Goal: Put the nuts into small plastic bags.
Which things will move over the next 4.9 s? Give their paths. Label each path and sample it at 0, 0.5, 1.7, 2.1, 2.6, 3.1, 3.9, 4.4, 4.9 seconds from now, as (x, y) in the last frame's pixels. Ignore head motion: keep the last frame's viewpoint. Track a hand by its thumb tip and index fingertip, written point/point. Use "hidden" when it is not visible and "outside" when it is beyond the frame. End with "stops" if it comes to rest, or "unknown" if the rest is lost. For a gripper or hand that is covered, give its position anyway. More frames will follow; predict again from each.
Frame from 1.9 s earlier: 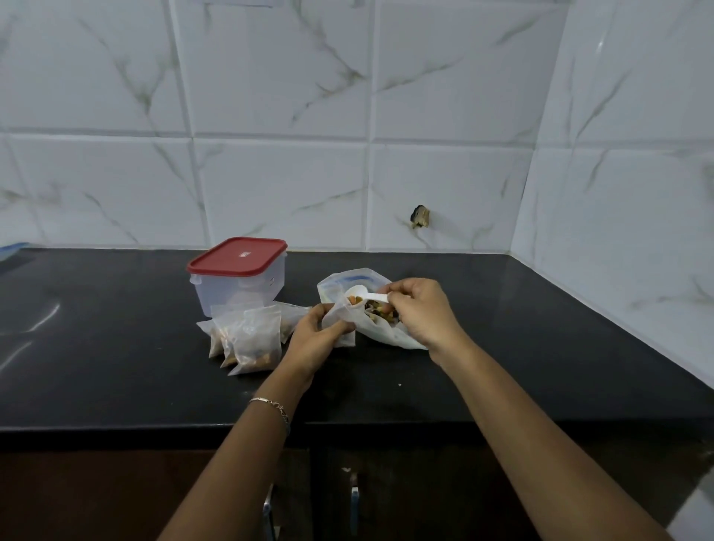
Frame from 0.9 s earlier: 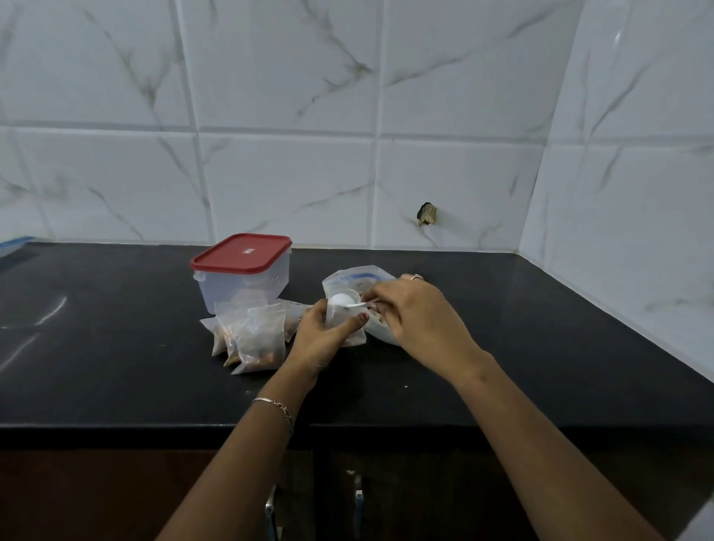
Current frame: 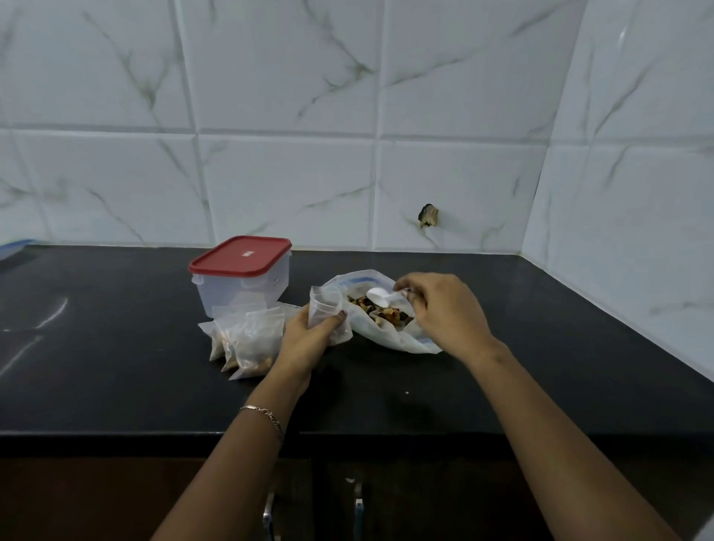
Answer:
white plastic measuring spoon: (387, 296) (375, 289) (381, 313) (385, 312) (388, 293) (363, 295) (383, 280) (366, 294) (360, 298)
small clear plastic bag: (329, 312) (319, 303) (335, 297) (340, 293) (338, 306) (340, 320) (337, 316) (324, 311) (322, 314)
large zip bag of nuts: (382, 313) (382, 313) (379, 303) (392, 301) (372, 312) stops
left hand: (347, 312)/(339, 300) (328, 303)/(321, 322) (348, 299)/(354, 296) (355, 293)/(363, 292) (357, 311)/(341, 291) (360, 319)/(343, 300) (353, 307)/(342, 297) (337, 305)/(333, 313) (333, 306)/(330, 312)
right hand: (407, 287)/(391, 283) (391, 295)/(383, 296) (396, 317)/(385, 310) (392, 316)/(381, 309) (408, 305)/(398, 301) (394, 292)/(379, 290) (412, 279)/(396, 272) (384, 312)/(373, 305) (374, 311)/(363, 306)

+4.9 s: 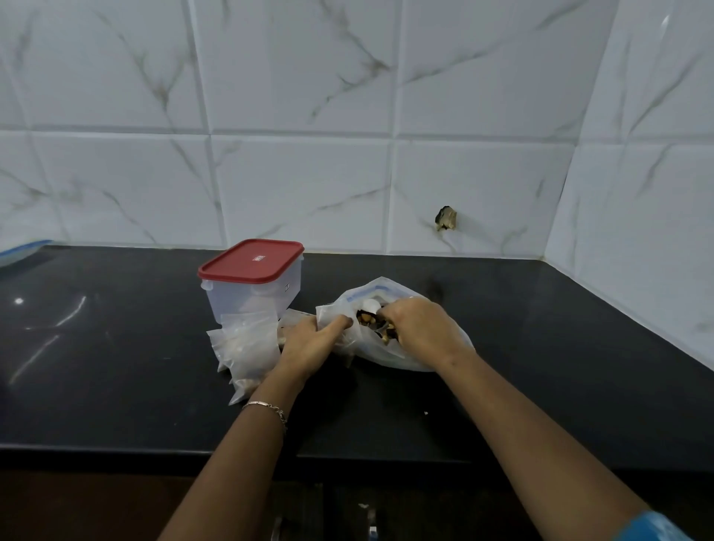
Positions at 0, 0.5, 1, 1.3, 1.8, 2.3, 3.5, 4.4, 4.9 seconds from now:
white plastic measuring spoon: (375, 307) (382, 318) (390, 334) (393, 331) (396, 317) (374, 334) (443, 363) hidden hidden
small clear plastic bag: (335, 325) (337, 326) (348, 320) (351, 318) (345, 327) (348, 341) (348, 346) (366, 368) (360, 367)
large zip bag of nuts: (379, 327) (379, 327) (401, 322) (405, 321) (400, 349) stops
left hand: (347, 316)/(343, 321) (351, 318)/(342, 320) (356, 313)/(358, 322) (362, 314)/(366, 312) (363, 329)/(355, 314) (368, 334)/(357, 317) (370, 339)/(356, 320) (380, 392)/(358, 348) (381, 400)/(367, 355)
right hand: (390, 321)/(378, 315) (399, 314)/(386, 309) (403, 335)/(385, 325) (400, 334)/(382, 323) (419, 324)/(402, 317) (407, 314)/(384, 308) (463, 354)/(461, 351) (385, 337)/(381, 341) (384, 347)/(384, 348)

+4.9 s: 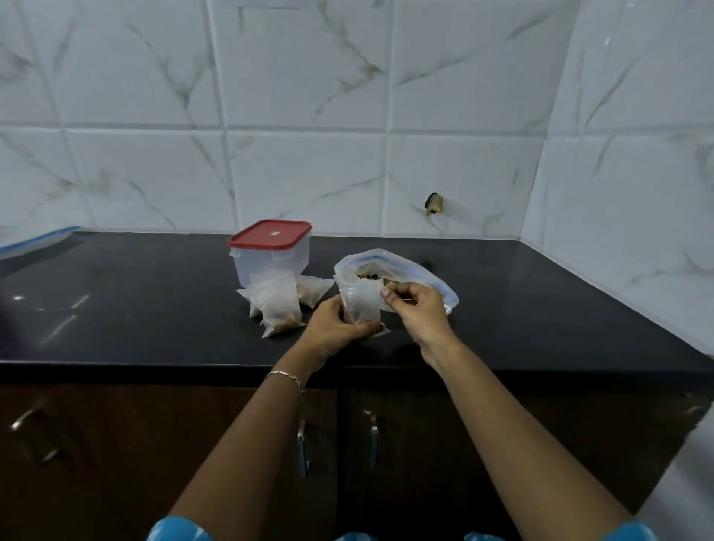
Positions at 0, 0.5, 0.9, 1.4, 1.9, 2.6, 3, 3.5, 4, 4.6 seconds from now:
white plastic measuring spoon: hidden (425, 291) (425, 291) (425, 291) (425, 291) (425, 291) (425, 291) (425, 291) (429, 298) (460, 282)
small clear plastic bag: (364, 306) (365, 308) (368, 314) (368, 314) (372, 319) (371, 321) (351, 305) (301, 302) (322, 311) (322, 311)
left hand: (380, 328)/(369, 299) (379, 322)/(372, 297) (356, 292)/(358, 297) (353, 294)/(356, 295) (365, 299)/(367, 298) (368, 302)/(367, 299) (337, 286)/(337, 290) (276, 290)/(281, 293) (338, 282)/(331, 264) (375, 310)/(364, 293)
right hand: (382, 290)/(382, 291) (383, 290)/(383, 287) (387, 291)/(387, 292) (385, 289)/(382, 289) (383, 294)/(382, 296) (374, 300)/(374, 297) (368, 281)/(365, 280) (347, 271)/(350, 273) (443, 301)/(447, 297) (450, 294)/(453, 296)

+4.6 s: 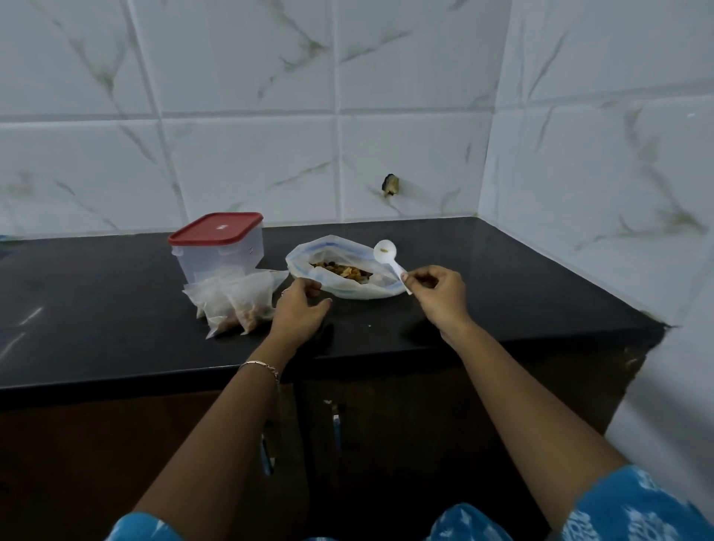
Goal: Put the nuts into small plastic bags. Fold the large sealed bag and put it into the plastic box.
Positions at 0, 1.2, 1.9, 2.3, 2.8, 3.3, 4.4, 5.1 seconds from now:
white plastic measuring spoon: (393, 263) (447, 266) (440, 254) stops
large zip bag of nuts: (344, 270) (344, 270) (353, 263) (356, 259) (360, 251) (357, 249) (358, 247) (352, 238)
left hand: (329, 298)/(317, 282) (313, 280)/(293, 259) (297, 243)/(306, 251) (312, 258)/(308, 260) (301, 263)/(309, 254) (311, 244)/(300, 236) (287, 210)/(298, 231) (284, 201)/(292, 219)
right hand: (403, 275)/(406, 277) (451, 273)/(449, 277) (402, 272)/(418, 284) (398, 259)/(406, 256) (414, 229)/(397, 229) (409, 216)/(421, 210) (410, 209)/(413, 222) (428, 208)/(416, 204)

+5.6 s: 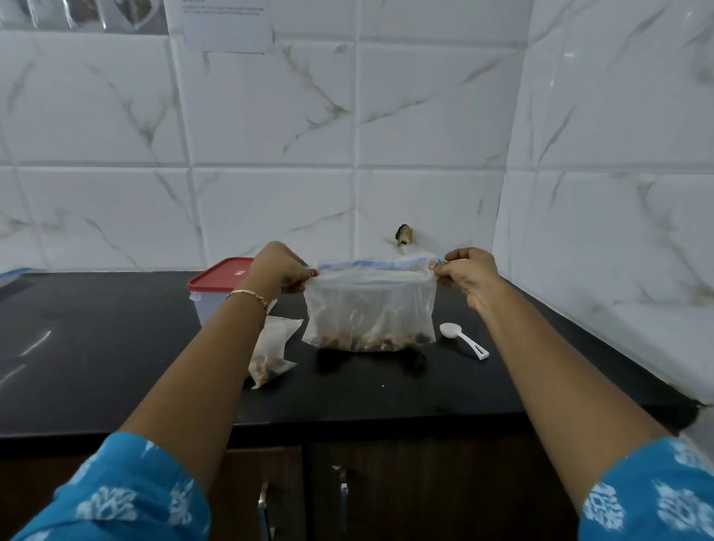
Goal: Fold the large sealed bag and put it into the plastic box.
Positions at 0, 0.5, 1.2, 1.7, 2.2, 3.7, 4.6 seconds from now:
large zip bag of nuts: (370, 306) (370, 303) (372, 298) (369, 299) (368, 299) (362, 293) (363, 286)
left hand: (318, 271)/(310, 275) (303, 262)/(298, 265) (307, 253)/(307, 255) (293, 257)/(299, 247) (296, 248)/(298, 251) (300, 252)/(280, 242) (293, 215)/(287, 206)
right hand: (429, 269)/(445, 260) (442, 260)/(436, 247) (435, 256)/(438, 252) (437, 255)/(431, 248) (419, 247)/(421, 247) (432, 249)/(435, 236) (428, 226)/(435, 224)

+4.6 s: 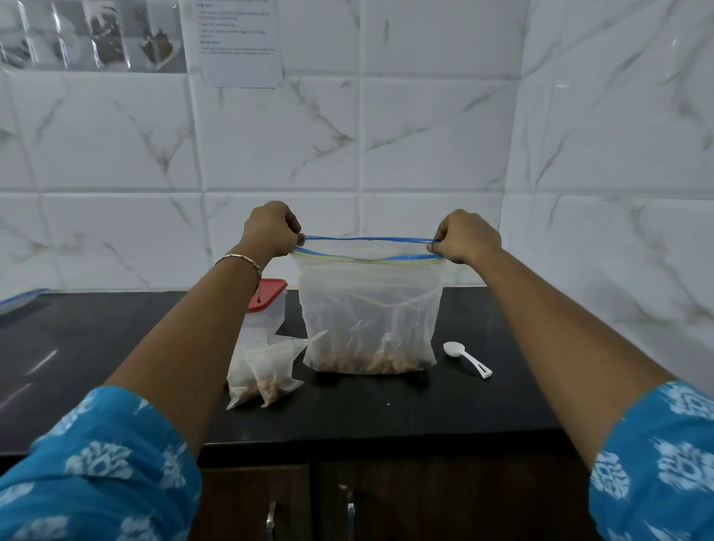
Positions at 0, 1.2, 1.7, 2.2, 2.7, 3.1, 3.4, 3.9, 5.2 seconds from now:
left hand: (302, 239)/(297, 231) (356, 275)/(342, 250) (354, 242)/(352, 234) (359, 244)/(340, 236) (307, 239)/(288, 251) (301, 239)/(295, 225) (306, 237)/(302, 236) (305, 237)/(304, 236) (352, 235)/(353, 234)
right hand: (430, 249)/(437, 246) (424, 275)/(422, 259) (420, 242)/(423, 237) (397, 238)/(396, 235) (416, 241)/(436, 256) (430, 245)/(446, 229) (432, 236)/(439, 235) (419, 239)/(423, 237) (380, 232)/(383, 232)

